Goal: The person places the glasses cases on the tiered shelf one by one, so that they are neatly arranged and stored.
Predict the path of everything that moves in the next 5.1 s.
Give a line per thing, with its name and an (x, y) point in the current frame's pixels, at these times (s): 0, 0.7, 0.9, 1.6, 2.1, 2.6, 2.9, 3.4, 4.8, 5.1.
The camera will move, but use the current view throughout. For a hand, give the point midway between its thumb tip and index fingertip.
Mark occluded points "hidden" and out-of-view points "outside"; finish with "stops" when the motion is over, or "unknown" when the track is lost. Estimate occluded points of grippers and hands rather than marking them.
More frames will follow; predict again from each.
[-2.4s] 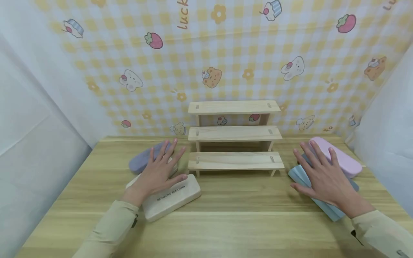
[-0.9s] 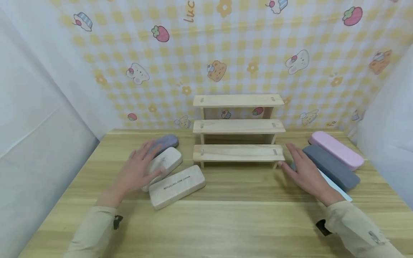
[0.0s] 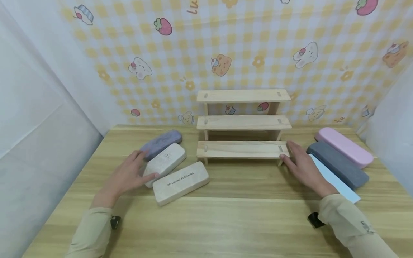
white patterned glasses case: (165, 163) (164, 164) (163, 164) (163, 165) (164, 164) (153, 151) (160, 135) (183, 109) (211, 90) (212, 90)
left hand: (150, 163) (147, 171) (147, 173) (146, 173) (146, 172) (134, 161) (140, 143) (162, 113) (193, 89) (195, 89)

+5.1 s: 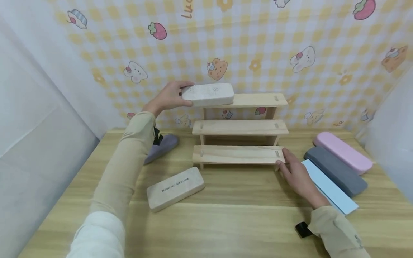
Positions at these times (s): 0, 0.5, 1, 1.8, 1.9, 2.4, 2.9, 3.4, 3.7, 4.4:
left hand: (190, 93) (192, 91) (195, 91) (196, 91) (195, 91) (180, 98) (162, 155) (156, 183) (160, 193) (157, 199)

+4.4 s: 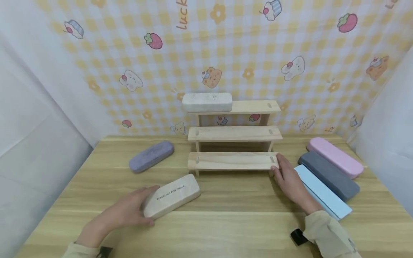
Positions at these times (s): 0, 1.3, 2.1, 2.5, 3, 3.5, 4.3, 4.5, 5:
beige glasses case with black lettering: (171, 196) (171, 196) (170, 190) (172, 186) (176, 179) (186, 164) (202, 143) (208, 138) (227, 128)
left hand: (153, 206) (154, 205) (150, 198) (152, 193) (156, 184) (165, 169) (181, 147) (188, 141) (207, 130)

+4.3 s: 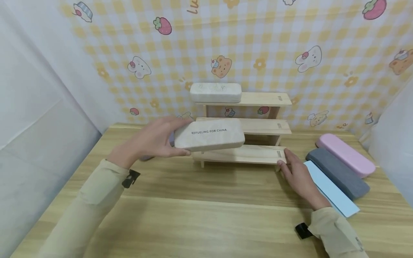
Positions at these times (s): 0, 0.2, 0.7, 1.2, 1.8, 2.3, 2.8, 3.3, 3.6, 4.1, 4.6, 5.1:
beige glasses case with black lettering: (209, 135) (215, 130) (235, 121) (251, 111) (263, 106) (267, 96) (273, 89) (274, 90) (272, 91) (271, 92) stops
left hand: (188, 138) (195, 133) (214, 122) (231, 111) (245, 104) (249, 94) (256, 86) stops

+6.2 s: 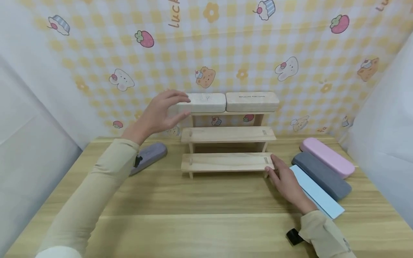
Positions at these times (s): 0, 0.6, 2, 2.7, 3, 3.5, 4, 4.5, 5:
purple glasses case: (146, 158) (146, 158) (146, 158) (144, 158) (145, 157) (145, 157) (146, 157) (141, 159) (137, 156)
left hand: (187, 108) (155, 130) (124, 160) (127, 164) (129, 164) (131, 165) (130, 165) (127, 166) (122, 163)

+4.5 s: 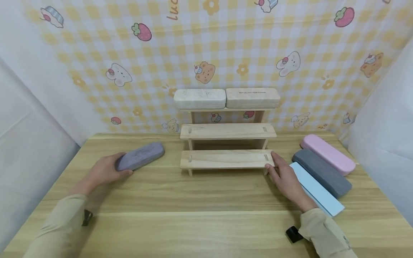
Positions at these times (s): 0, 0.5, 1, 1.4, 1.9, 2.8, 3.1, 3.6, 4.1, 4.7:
purple glasses case: (139, 157) (135, 153) (135, 146) (144, 139) (159, 129) (184, 126) (188, 126) (197, 127) (199, 127) (202, 127)
left hand: (125, 164) (120, 160) (120, 152) (128, 144) (143, 132) (168, 128) (172, 127) (182, 128) (185, 128) (188, 128)

